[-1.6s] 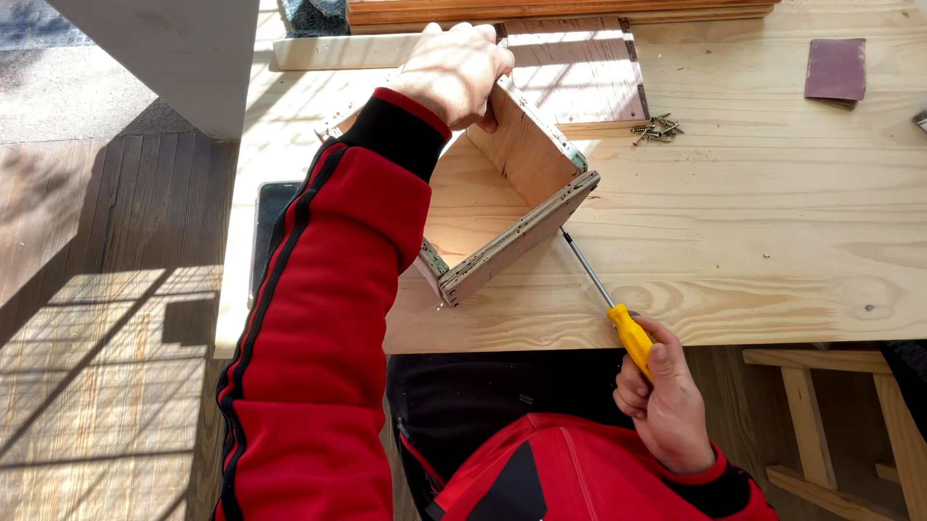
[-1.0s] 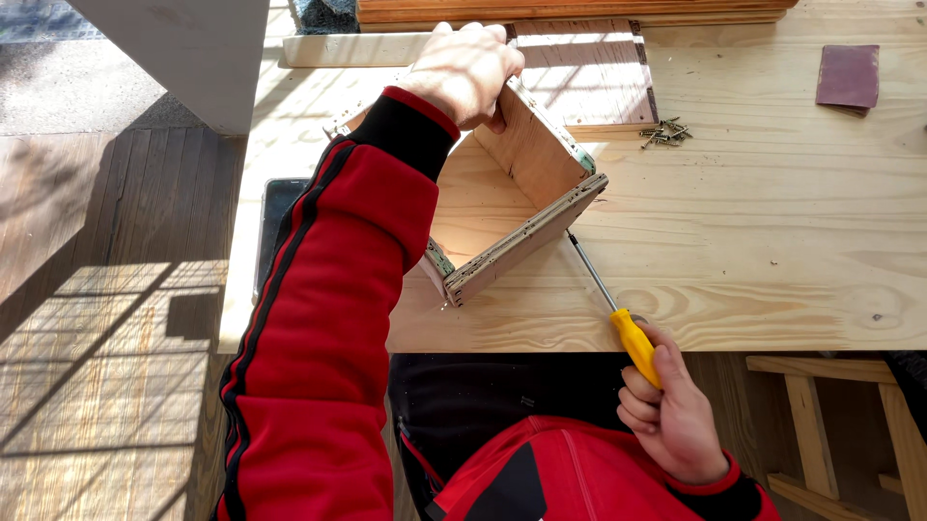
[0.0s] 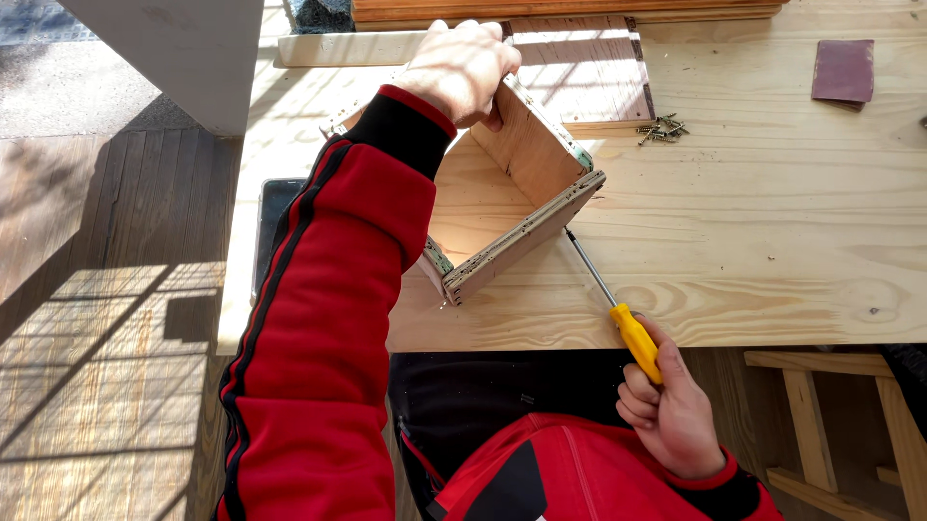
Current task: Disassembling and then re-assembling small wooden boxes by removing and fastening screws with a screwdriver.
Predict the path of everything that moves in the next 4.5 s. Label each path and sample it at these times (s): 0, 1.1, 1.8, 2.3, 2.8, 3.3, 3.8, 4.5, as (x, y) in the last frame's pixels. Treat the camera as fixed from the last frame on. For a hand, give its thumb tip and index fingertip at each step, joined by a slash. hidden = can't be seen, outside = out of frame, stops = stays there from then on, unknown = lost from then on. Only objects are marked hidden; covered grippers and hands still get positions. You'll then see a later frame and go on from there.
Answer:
right hand: (668, 343)/(635, 317) (637, 361)/(656, 326) (634, 361)/(661, 331) (664, 351)/(638, 319) (631, 365)/(650, 328) (659, 355)/(662, 312) (653, 355)/(645, 324) (628, 365)/(647, 330)

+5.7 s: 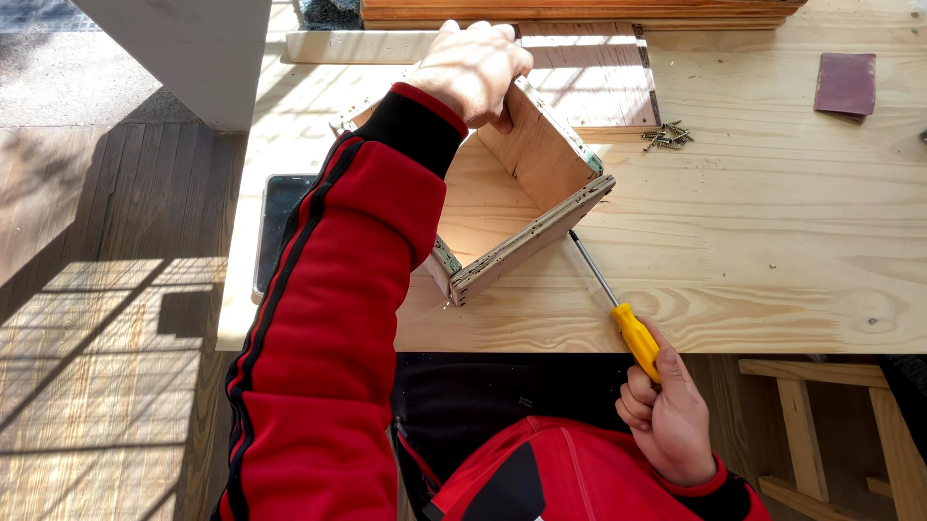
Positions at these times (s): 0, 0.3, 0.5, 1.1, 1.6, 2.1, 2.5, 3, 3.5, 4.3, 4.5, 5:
right hand: (669, 348)/(641, 318) (653, 376)/(674, 323) (634, 364)/(655, 331) (650, 360)/(664, 316) (653, 354)/(646, 322) (623, 370)/(664, 329) (655, 353)/(642, 321) (632, 361)/(653, 326) (672, 342)/(639, 319) (672, 352)/(653, 326) (675, 348)/(648, 327) (633, 355)/(647, 319)

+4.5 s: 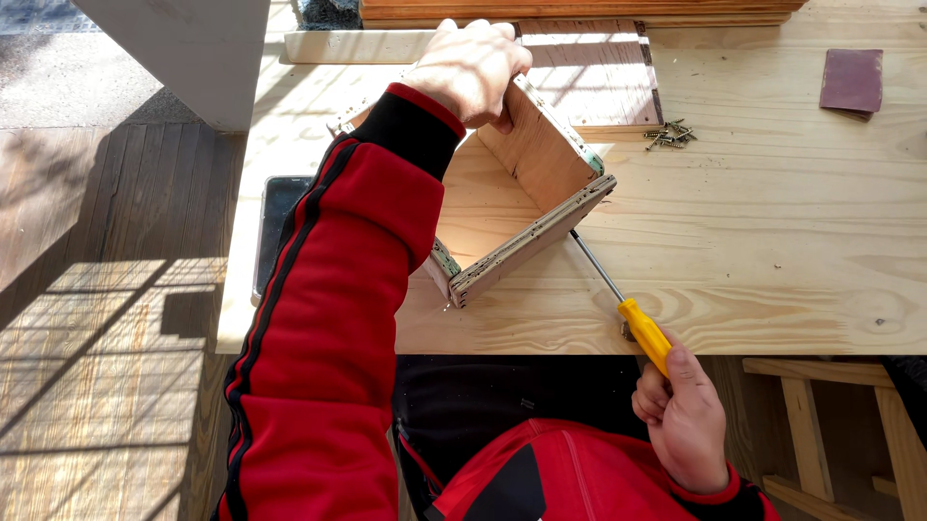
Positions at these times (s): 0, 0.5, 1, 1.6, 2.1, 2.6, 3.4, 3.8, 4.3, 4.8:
open plywood box: (477, 185) (477, 186) (476, 185) (473, 185) (469, 183) (510, 188) (510, 188) (485, 182) (495, 190) (488, 240)
yellow-handled screwdriver: (629, 310) (624, 312) (629, 308) (631, 314) (689, 285) (671, 266) (674, 267) (679, 262) (680, 258) (679, 254)
left hand: (508, 137)/(512, 90) (505, 138)/(513, 91) (506, 137)/(512, 90) (507, 135)/(514, 87) (507, 130)/(517, 64) (575, 57)/outside (656, 333)/(627, 236) (592, 247)/(557, 194) (582, 300)/(502, 299) (453, 345)/(391, 319)
right hand: (680, 349)/(651, 327) (637, 356)/(651, 319) (658, 342)/(647, 317) (660, 350)/(650, 326) (706, 326)/(722, 294) (689, 300)/(701, 273) (690, 296)/(706, 271) (699, 295)/(715, 270) (710, 300)/(718, 267) (720, 297)/(718, 259)

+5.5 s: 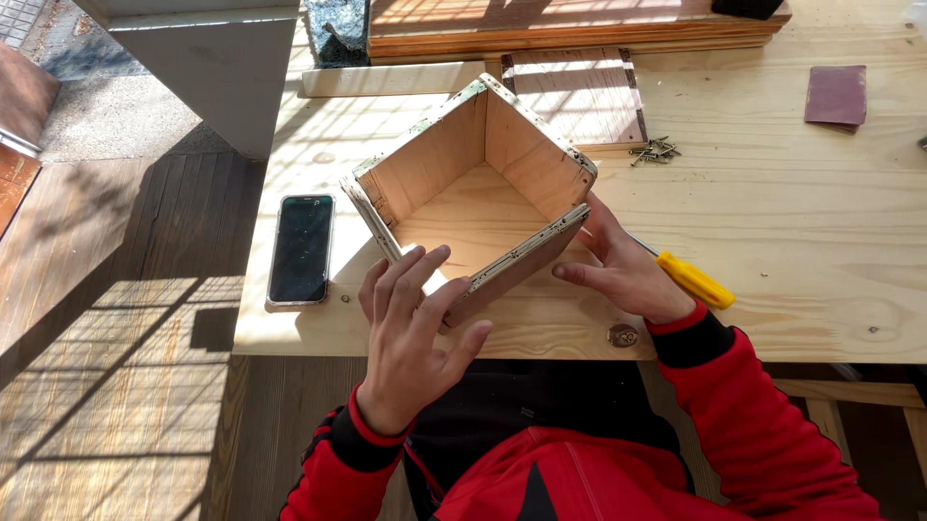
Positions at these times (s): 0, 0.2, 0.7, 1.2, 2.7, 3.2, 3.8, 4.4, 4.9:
small brass screw: hidden hidden hidden hidden hidden hidden hidden (672, 132) (573, 225)
left hand: (491, 322)/(468, 280) (480, 286)/(457, 264) (440, 280)/(417, 255) (549, 254)/(521, 229) (563, 242)/(574, 189) (565, 240)/(574, 188) (565, 239)/(575, 188) (567, 242)/(575, 191) (569, 239)/(579, 185)
right hand: (535, 274)/(567, 171) (543, 252)/(553, 200) (550, 261)/(550, 242) (551, 261)/(555, 255) (554, 260)/(553, 256) (563, 269)/(556, 250) (650, 163)/(639, 158) (629, 173)/(619, 159) (580, 221)/(584, 212)

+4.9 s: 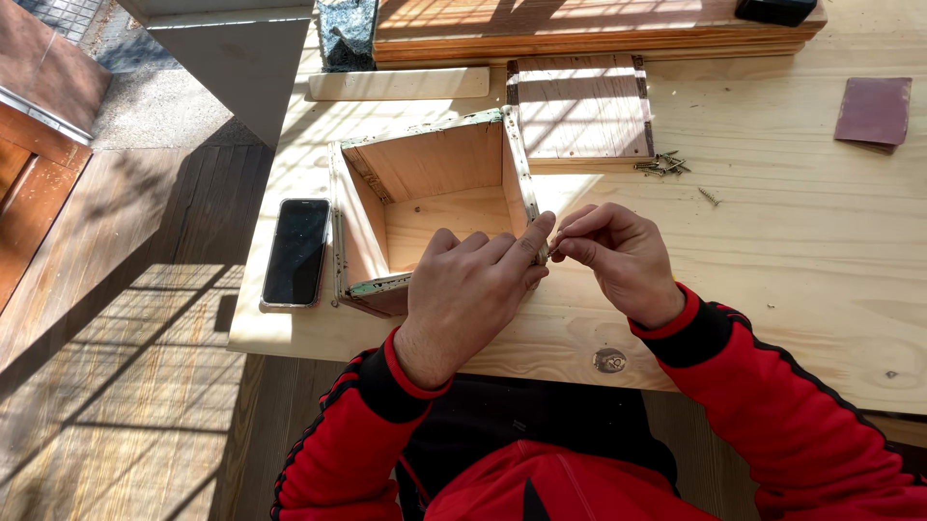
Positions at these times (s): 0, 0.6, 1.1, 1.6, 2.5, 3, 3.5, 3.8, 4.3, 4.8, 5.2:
yellow-handled screwdriver: (663, 282) (663, 282) (663, 282) (663, 282) (663, 282) (663, 282) (660, 293) (680, 285) (664, 263) (672, 228) (663, 225)
right hand: (562, 245)/(567, 235) (553, 256)/(556, 253) (561, 247)/(550, 267) (558, 239)/(557, 280) (557, 245)/(554, 264) (557, 252)/(556, 266) (671, 318)/(686, 294) (699, 303)/(706, 277) (688, 277)/(695, 249) (710, 234)/(709, 197) (754, 187)/(714, 192)

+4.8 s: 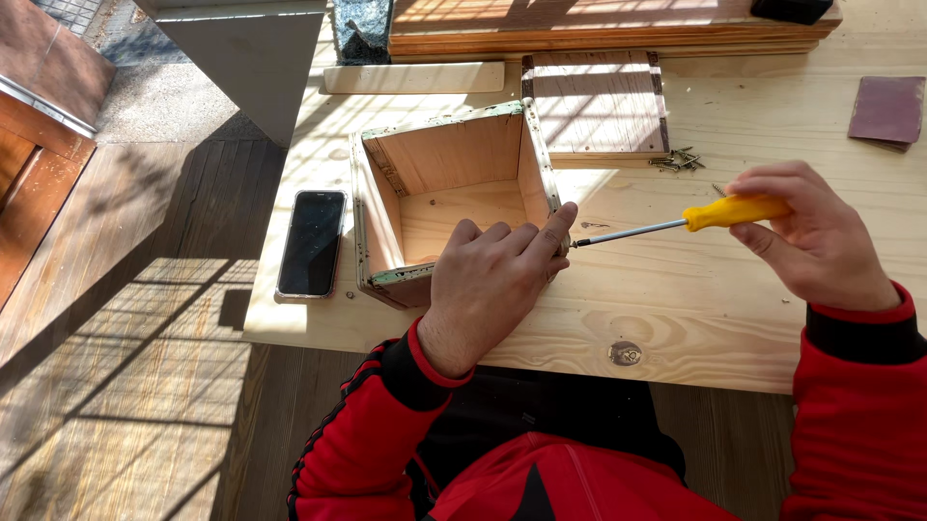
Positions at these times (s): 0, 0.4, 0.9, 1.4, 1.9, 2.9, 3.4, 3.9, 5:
yellow-handled screwdriver: (694, 220) (683, 217) (684, 217) (685, 221) (684, 220) (686, 225) (687, 224) (693, 223) (650, 203)
right hand: (734, 226)/(734, 188) (779, 179)/(735, 185) (757, 195)/(761, 178) (785, 201)/(742, 205) (766, 204)/(748, 183) (780, 216)/(748, 201) (764, 213)/(765, 192) (766, 216)/(763, 192) (720, 201)/(729, 187)

